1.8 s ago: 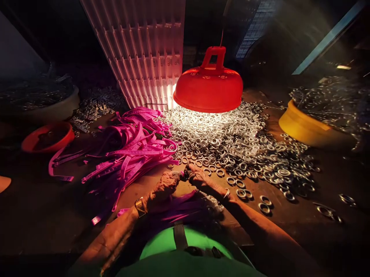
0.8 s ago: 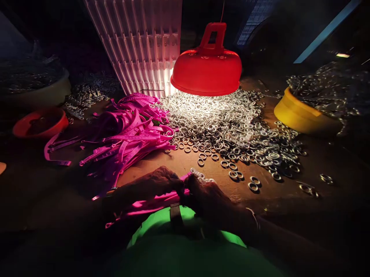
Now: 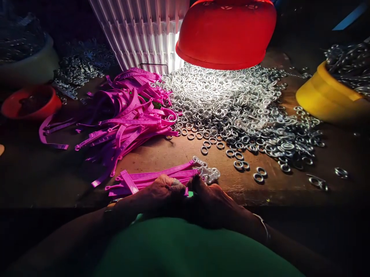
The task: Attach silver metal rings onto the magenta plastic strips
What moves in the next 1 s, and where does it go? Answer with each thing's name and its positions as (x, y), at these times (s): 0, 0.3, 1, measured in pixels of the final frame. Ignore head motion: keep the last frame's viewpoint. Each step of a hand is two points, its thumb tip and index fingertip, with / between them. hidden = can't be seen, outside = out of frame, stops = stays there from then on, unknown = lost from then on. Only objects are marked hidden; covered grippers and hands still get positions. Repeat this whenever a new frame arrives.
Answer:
left hand: (190, 188)/(173, 199) (188, 198)/(182, 212) (188, 188)/(183, 192)
right hand: (190, 206)/(186, 193) (190, 205)/(185, 195) (186, 190)/(186, 192)

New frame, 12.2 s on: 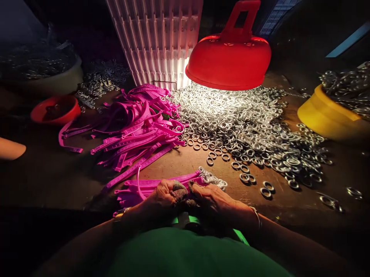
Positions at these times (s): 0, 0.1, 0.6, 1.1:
magenta plastic strip: (139, 189) (131, 187) (171, 180) (171, 180)
left hand: (191, 194)/(180, 202) (177, 188)/(172, 195) (150, 164)/(152, 155) (151, 163)/(152, 157)
right hand: (192, 197)/(196, 202) (196, 194)/(197, 198) (205, 183)/(203, 177) (181, 139)/(180, 134)

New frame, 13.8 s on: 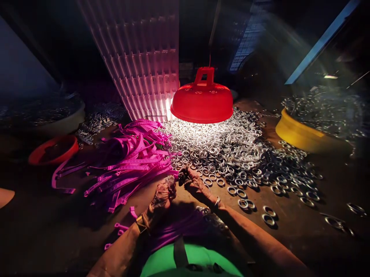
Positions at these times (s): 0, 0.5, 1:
magenta plastic strip: hidden (138, 213) (122, 219)
silver metal ring: (181, 177) (179, 179) (176, 182)
right hand: (184, 181)/(182, 180) (181, 177)/(177, 178) (180, 188)/(177, 186)

